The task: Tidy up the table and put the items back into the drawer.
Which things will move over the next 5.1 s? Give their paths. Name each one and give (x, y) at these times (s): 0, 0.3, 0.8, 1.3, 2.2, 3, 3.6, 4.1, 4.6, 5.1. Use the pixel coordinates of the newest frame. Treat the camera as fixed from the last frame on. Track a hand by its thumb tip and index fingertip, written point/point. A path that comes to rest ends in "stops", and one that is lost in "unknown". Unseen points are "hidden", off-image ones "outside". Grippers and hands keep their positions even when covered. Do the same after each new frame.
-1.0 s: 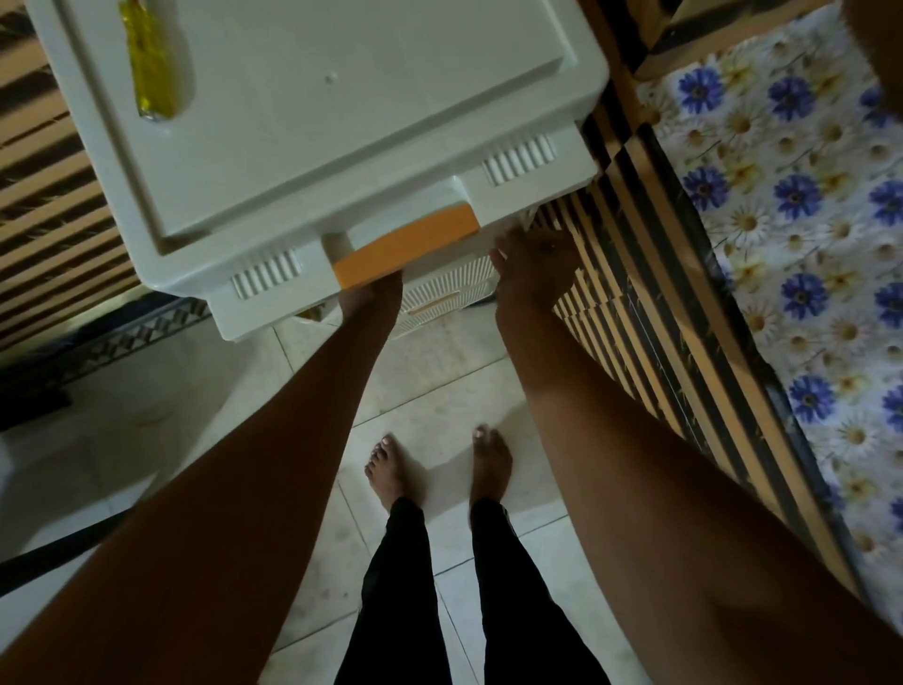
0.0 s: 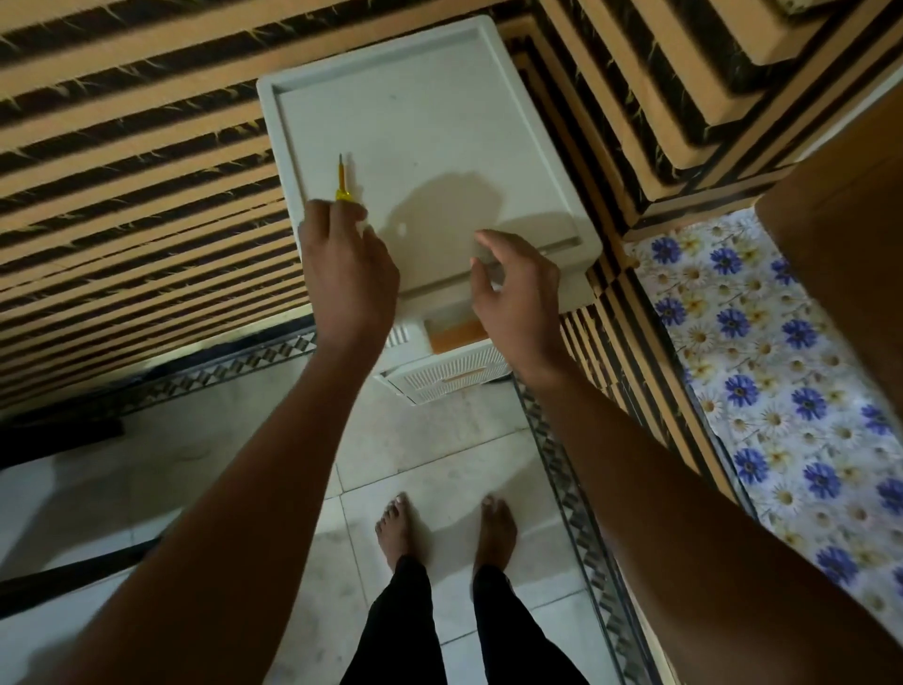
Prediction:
yellow screwdriver: (343, 194) (349, 197) (448, 399) hidden hidden hidden hidden hidden hidden hidden
white ribbed drawer flap with orange handle: (463, 322) (463, 322) (463, 322) (463, 322) (463, 322) (488, 341) (479, 341) (477, 333) (476, 325) (484, 323)
left hand: (362, 237)/(357, 216) (332, 231)/(329, 206) (456, 426)/(453, 412) (422, 347)/(420, 339) (408, 425)/(401, 391) (402, 317)/(396, 282) (403, 317)/(399, 282) unknown
right hand: (481, 257)/(483, 230) (484, 262)/(477, 248) (490, 278)/(481, 252) (489, 284)/(486, 251) (499, 292)/(496, 271) (499, 368)/(504, 378) (489, 450)/(490, 412) unknown

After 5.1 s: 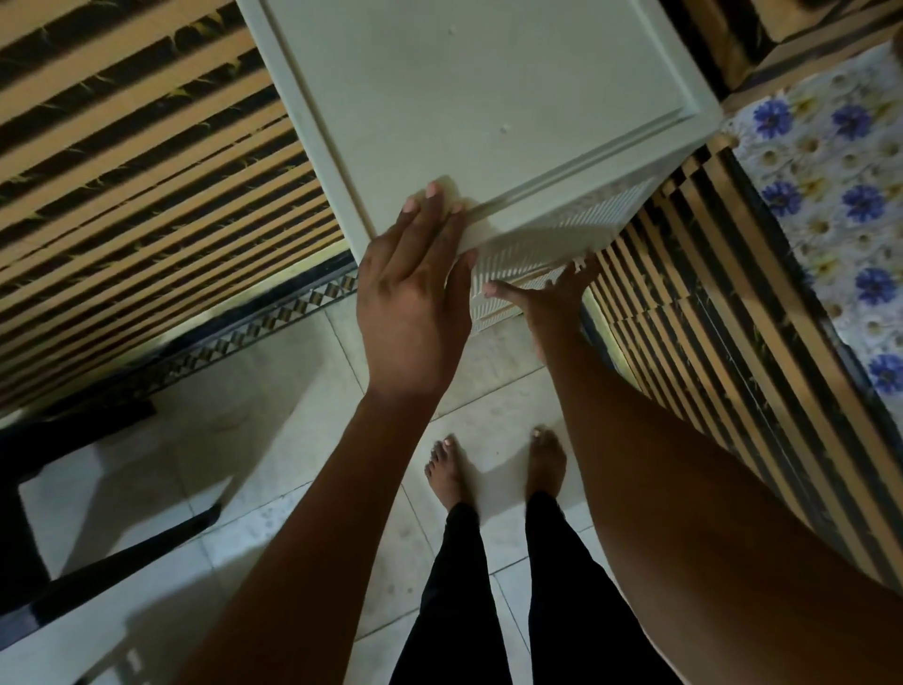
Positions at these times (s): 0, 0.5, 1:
white ribbed drawer flap with orange handle: (540, 246) (533, 247) (515, 257)
left hand: (462, 243)/(452, 204) (458, 247)/(448, 206) (424, 296)/(420, 251)
right hand: (479, 282)/(574, 244) (484, 276)/(569, 249) (483, 306)/(497, 288)

